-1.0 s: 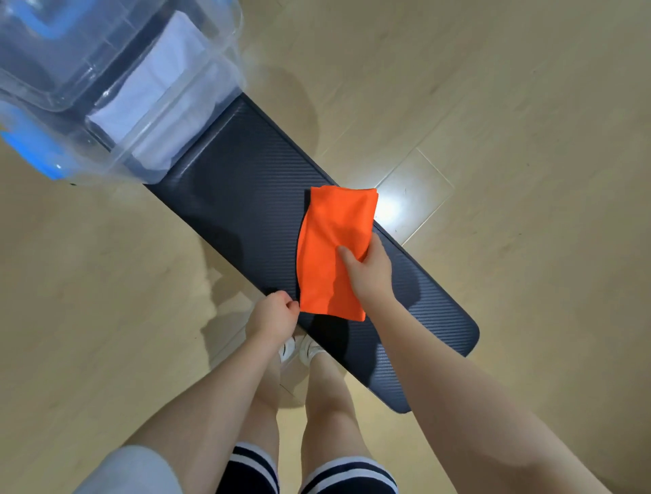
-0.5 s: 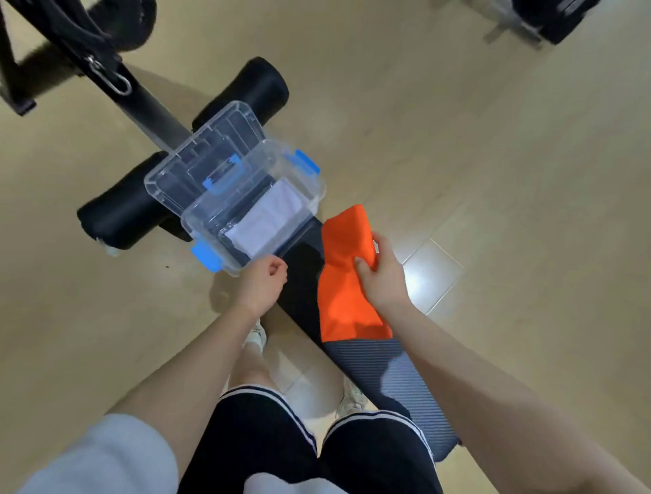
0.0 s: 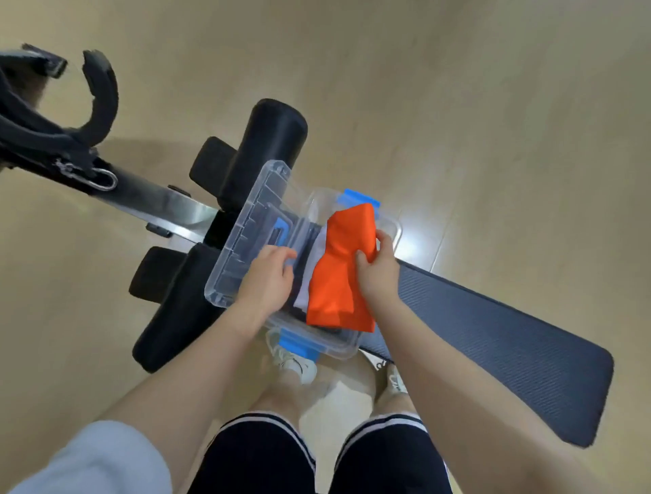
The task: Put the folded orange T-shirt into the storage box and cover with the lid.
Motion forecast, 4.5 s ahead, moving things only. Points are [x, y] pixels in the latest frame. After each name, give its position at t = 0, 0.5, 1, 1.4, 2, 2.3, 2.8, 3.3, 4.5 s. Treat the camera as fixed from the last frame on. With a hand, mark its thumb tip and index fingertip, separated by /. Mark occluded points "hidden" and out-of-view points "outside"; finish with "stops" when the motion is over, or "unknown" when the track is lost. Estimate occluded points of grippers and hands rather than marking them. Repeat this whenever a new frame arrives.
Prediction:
clear plastic lid with blue handle: [254, 234] [254, 234] [254, 234] [270, 238] [315, 262] [333, 274] [337, 272] [337, 273] [332, 268]
left hand: [285, 263]/[292, 251] [286, 255]/[301, 247] [278, 237]/[288, 227] [251, 211]/[244, 210] [354, 260]/[348, 228] [330, 265]/[329, 236] [318, 264]/[303, 218] [330, 288]/[320, 226] [297, 329]/[300, 342]
right hand: [360, 250]/[369, 230] [338, 261]/[370, 249] [312, 270]/[332, 244] [309, 242]/[307, 243] [360, 213]/[354, 222] [382, 252]/[396, 246] [378, 252]/[400, 239] [353, 206]/[364, 191] [355, 298]/[342, 263]

